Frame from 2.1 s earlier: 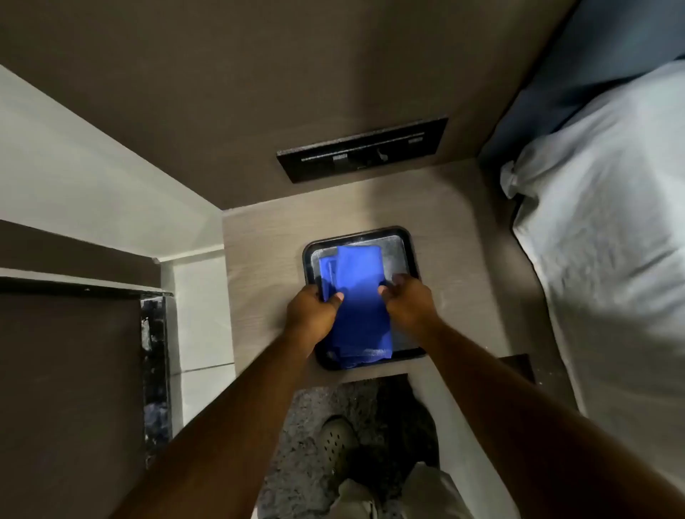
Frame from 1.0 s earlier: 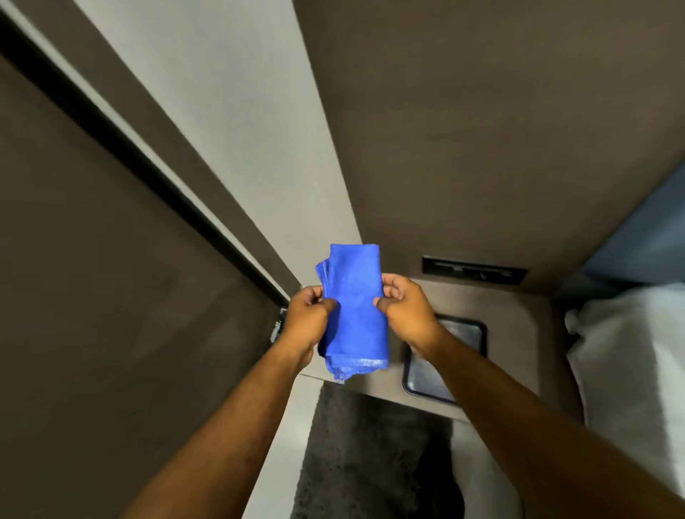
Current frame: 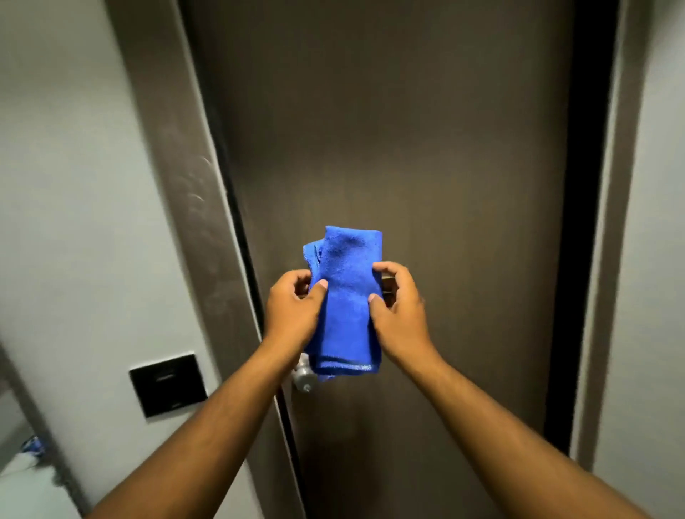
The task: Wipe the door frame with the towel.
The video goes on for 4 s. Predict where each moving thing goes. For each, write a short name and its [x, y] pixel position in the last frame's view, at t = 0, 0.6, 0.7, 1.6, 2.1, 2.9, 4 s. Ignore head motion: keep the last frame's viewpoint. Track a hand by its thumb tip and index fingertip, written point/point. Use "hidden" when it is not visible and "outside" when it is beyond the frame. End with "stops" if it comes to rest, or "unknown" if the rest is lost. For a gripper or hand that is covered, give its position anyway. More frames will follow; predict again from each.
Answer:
folded blue towel: [347, 301] [201, 254] [200, 258] [174, 220] [165, 191] [179, 173] [133, 28]
left hand: [314, 276]/[311, 273] [171, 237]/[164, 235] [170, 240]/[161, 235] [110, 211]/[70, 171] [113, 211]/[84, 170] [96, 185]/[51, 138] [83, 112]/[25, 49]
right hand: [369, 295]/[365, 263] [229, 253]/[217, 218] [229, 261]/[224, 225] [164, 218]/[164, 171] [156, 185]/[145, 137] [158, 160]/[166, 113] outside

